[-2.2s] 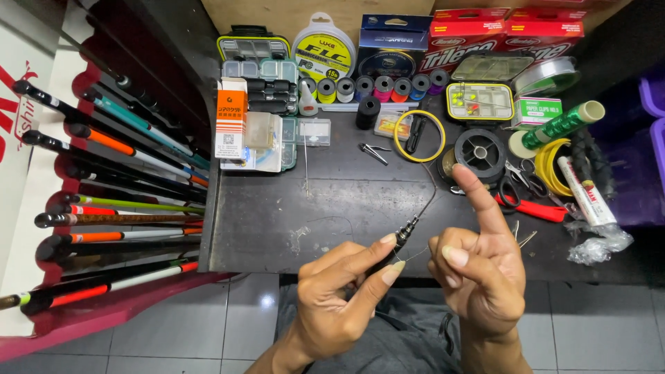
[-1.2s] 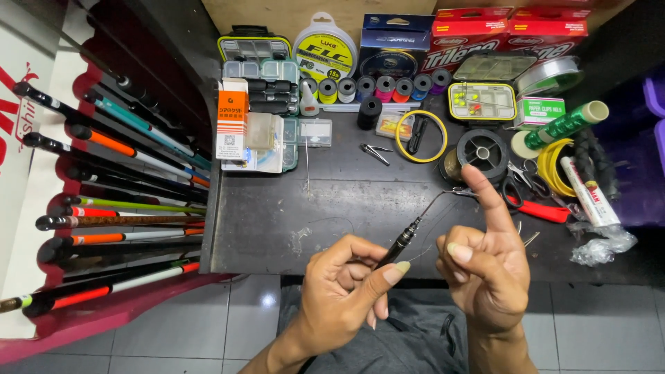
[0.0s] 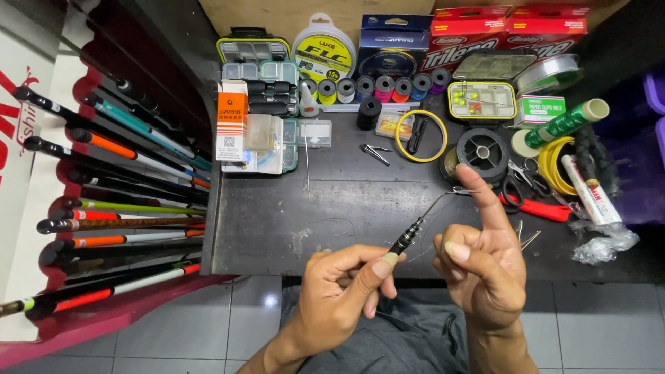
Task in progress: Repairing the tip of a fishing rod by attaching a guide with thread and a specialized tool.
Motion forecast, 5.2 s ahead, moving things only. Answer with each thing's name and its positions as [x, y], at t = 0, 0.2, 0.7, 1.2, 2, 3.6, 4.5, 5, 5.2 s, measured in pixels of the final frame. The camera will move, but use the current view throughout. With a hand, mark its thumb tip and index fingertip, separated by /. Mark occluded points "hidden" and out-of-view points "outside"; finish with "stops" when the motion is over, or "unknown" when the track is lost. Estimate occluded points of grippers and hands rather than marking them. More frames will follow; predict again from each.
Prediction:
black telescopic fishing rod: [399, 246] [396, 252] [399, 251] [402, 250] [410, 248] [434, 305] [404, 260] [415, 255] [417, 259]
thin black thread: [423, 251] [422, 252] [421, 254] [422, 253] [441, 236] [473, 268] [436, 258] [427, 250] [438, 250]
left hand: [386, 263]/[405, 264] [405, 276]/[390, 261] [399, 268]/[402, 265] [402, 264]/[400, 240] [408, 259]/[412, 239] [426, 322]/[439, 290] [404, 280]/[404, 254] [413, 274]/[414, 251] [415, 277]/[416, 254]
right hand: [457, 247]/[465, 170] [457, 249]/[463, 171] [451, 248]/[457, 173] [450, 246]/[457, 170] [577, 314]/[455, 180] [547, 155]/[527, 132] outside [553, 297]/[550, 315] [558, 262]/[544, 257]

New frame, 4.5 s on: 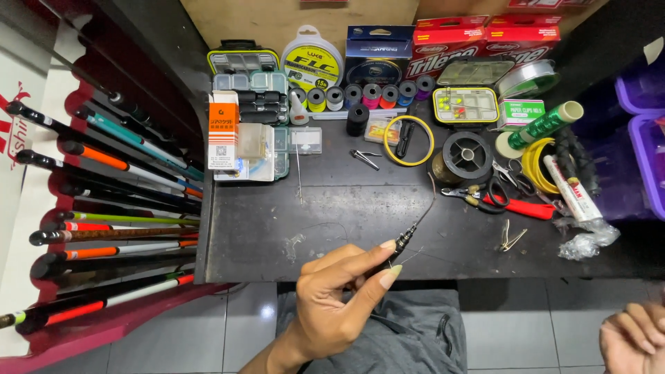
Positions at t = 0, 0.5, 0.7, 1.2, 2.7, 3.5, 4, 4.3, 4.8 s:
left hand: [392, 274]/[391, 248] [401, 268]/[400, 244] [403, 271]/[403, 247] [396, 271]/[398, 249] [396, 269]/[394, 245] [382, 267]/[390, 237] [393, 269]/[377, 261] [390, 264]/[388, 261] [396, 270]/[397, 255]
right hand: outside [542, 290]/[540, 308] [542, 254]/[529, 250] [467, 261]/[403, 237] [442, 262]/[444, 257] [469, 257]/[468, 255] [478, 255]/[477, 257] [478, 255]/[478, 255] [473, 255]/[472, 255]

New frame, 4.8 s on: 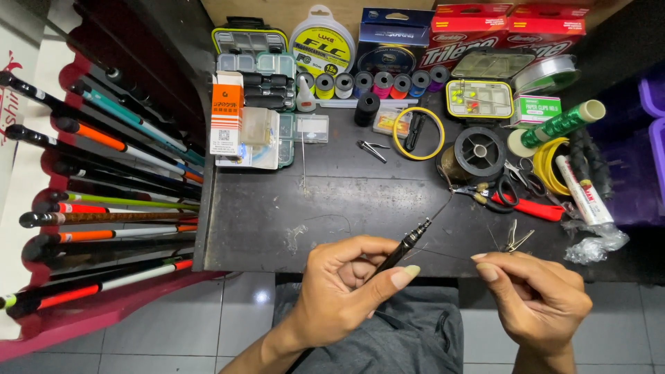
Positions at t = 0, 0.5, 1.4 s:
left hand: [407, 274]/[408, 258] [398, 273]/[395, 267] [397, 273]/[387, 268]

